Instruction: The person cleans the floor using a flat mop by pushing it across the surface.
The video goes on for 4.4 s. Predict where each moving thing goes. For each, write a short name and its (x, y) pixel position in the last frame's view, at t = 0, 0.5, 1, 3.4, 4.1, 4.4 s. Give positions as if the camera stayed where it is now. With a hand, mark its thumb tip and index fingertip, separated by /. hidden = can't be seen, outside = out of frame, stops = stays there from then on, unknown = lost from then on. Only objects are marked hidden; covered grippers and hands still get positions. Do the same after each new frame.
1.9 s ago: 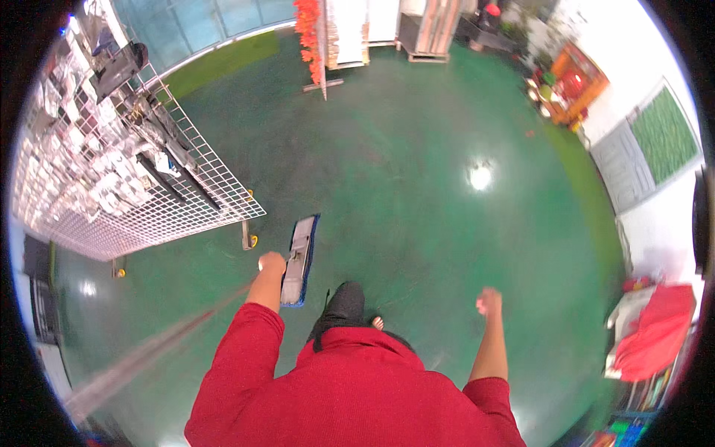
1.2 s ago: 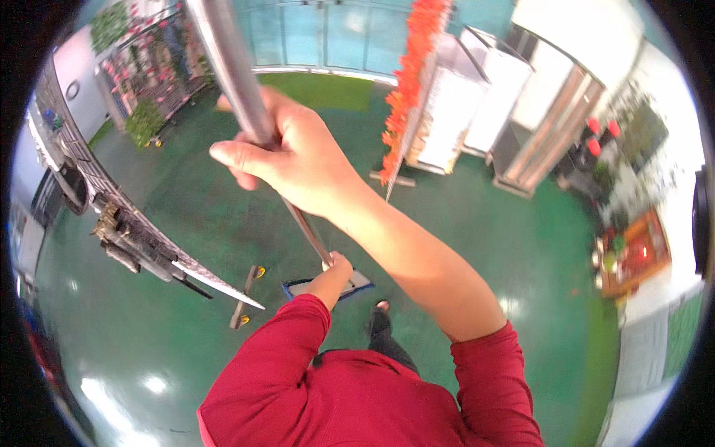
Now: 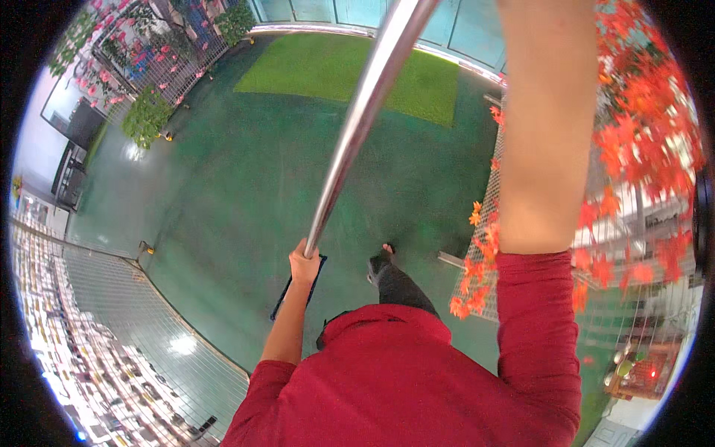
flat mop with metal pole and blue grip: (317, 229) (332, 81) (339, 34) (355, 114) (359, 89) (320, 80)
left hand: (311, 247)/(311, 238) (304, 176)/(304, 171) (312, 129)/(311, 129) (338, 118)/(340, 111) (353, 92)/(352, 85) (315, 81)/(313, 75)

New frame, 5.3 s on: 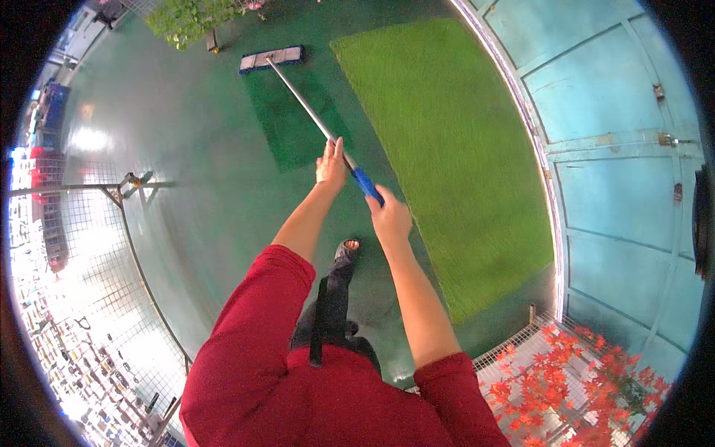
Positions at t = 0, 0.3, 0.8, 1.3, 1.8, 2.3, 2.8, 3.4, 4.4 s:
flat mop with metal pole and blue grip: (318, 121) (342, 143) (422, 340) (418, 436) (334, 347) (199, 145) (256, 238) (350, 438) (145, 173)
left hand: (342, 162)/(338, 142) (373, 182)/(371, 156) (426, 360)/(444, 356) outside (347, 378)/(349, 372) (230, 217)/(226, 190) (281, 270)/(285, 242) (362, 435)/(369, 431) (173, 286)/(169, 272)
right hand: (372, 200)/(383, 190) (401, 223)/(411, 208) outside outside outside (231, 196)/(241, 182) (331, 364)/(342, 349) outside (176, 208)/(183, 197)

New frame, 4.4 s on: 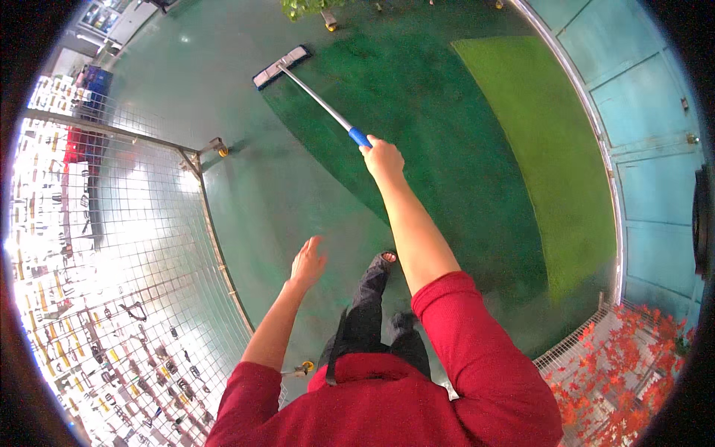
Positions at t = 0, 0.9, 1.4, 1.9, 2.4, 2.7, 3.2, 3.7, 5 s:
flat mop with metal pole and blue grip: (322, 102) (516, 397) (544, 439) (562, 422) (571, 414) (575, 400) (577, 393) (598, 360) (578, 389)
left hand: (325, 253)/(319, 236) (496, 387)/(511, 382) (530, 424)/(539, 423) (541, 429)/(547, 428) (551, 426)/(554, 424) (552, 413)/(555, 411) (555, 410)/(558, 409) (574, 372)/(579, 371) (552, 392)/(560, 398)
right hand: (366, 150)/(374, 139) outside outside outside outside outside outside (569, 422)/(574, 420) (543, 441)/(549, 440)

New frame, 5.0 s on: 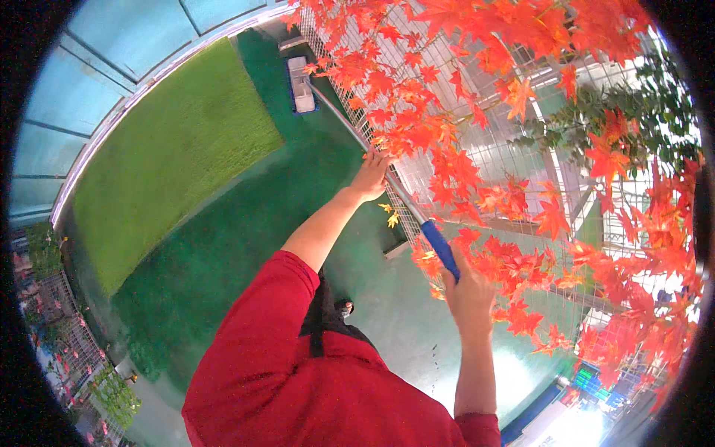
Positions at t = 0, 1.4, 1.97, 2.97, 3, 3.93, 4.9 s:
flat mop with metal pole and blue grip: (363, 143) (425, 388) (366, 419) (310, 431) (325, 430) (413, 442) (289, 444)
left hand: (383, 177)/(397, 156) (431, 404)/(444, 403) (398, 421)/(397, 420) (332, 407)/(325, 399) (346, 407)/(340, 400) (443, 432)/(437, 429) (323, 431)/(313, 429)
right hand: (444, 271)/(457, 243) outside outside (399, 442)/(397, 431) (418, 444)/(417, 434) outside (341, 440)/(337, 431)

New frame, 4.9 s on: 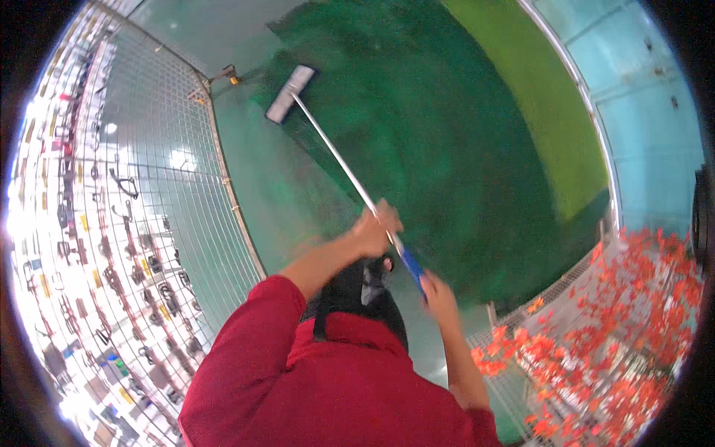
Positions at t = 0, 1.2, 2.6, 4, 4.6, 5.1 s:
flat mop with metal pole and blue grip: (352, 179) (253, 26) (239, 72) (361, 127) (254, 184) (403, 237)
left hand: (381, 244)/(391, 229) (271, 128)/(265, 115) (285, 89)/(281, 83) (430, 158)/(424, 146) (299, 194)/(296, 185) (450, 255)/(448, 242)
right hand: (420, 282)/(421, 274) (296, 53)/(300, 44) (365, 16)/outside (644, 282)/(643, 222) (414, 237)/(403, 204) (588, 386)/(602, 356)

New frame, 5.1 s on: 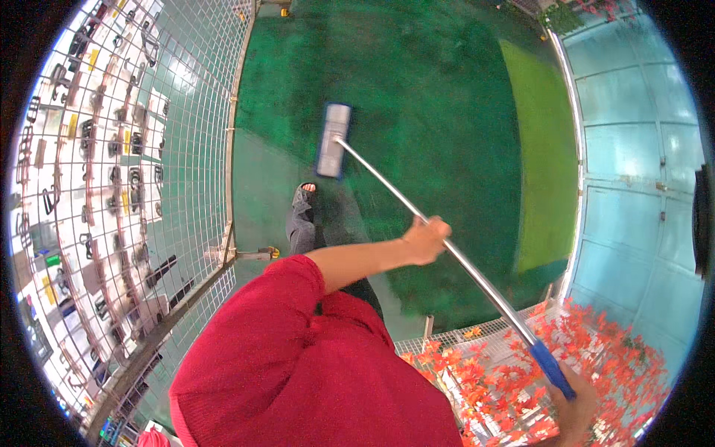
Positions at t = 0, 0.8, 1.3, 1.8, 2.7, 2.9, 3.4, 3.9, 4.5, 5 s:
flat mop with metal pole and blue grip: (418, 212) (314, 244) (339, 282) (440, 373) (312, 303) (320, 310) (381, 372) (402, 434) (339, 433) (308, 414)
left hand: (442, 249)/(445, 237) (342, 255)/(340, 243) (364, 291)/(364, 274) (449, 376)/(452, 367) (338, 303)/(336, 293) (343, 309)/(342, 299) (386, 376)/(395, 369) (393, 429)/(400, 428) (337, 410)/(341, 408) (317, 399)/(323, 398)
right hand: (550, 394)/(566, 369) (451, 379)/(457, 359) (457, 410)/(466, 393) outside (435, 393)/(436, 378) (441, 404)/(444, 390) outside outside outside outside

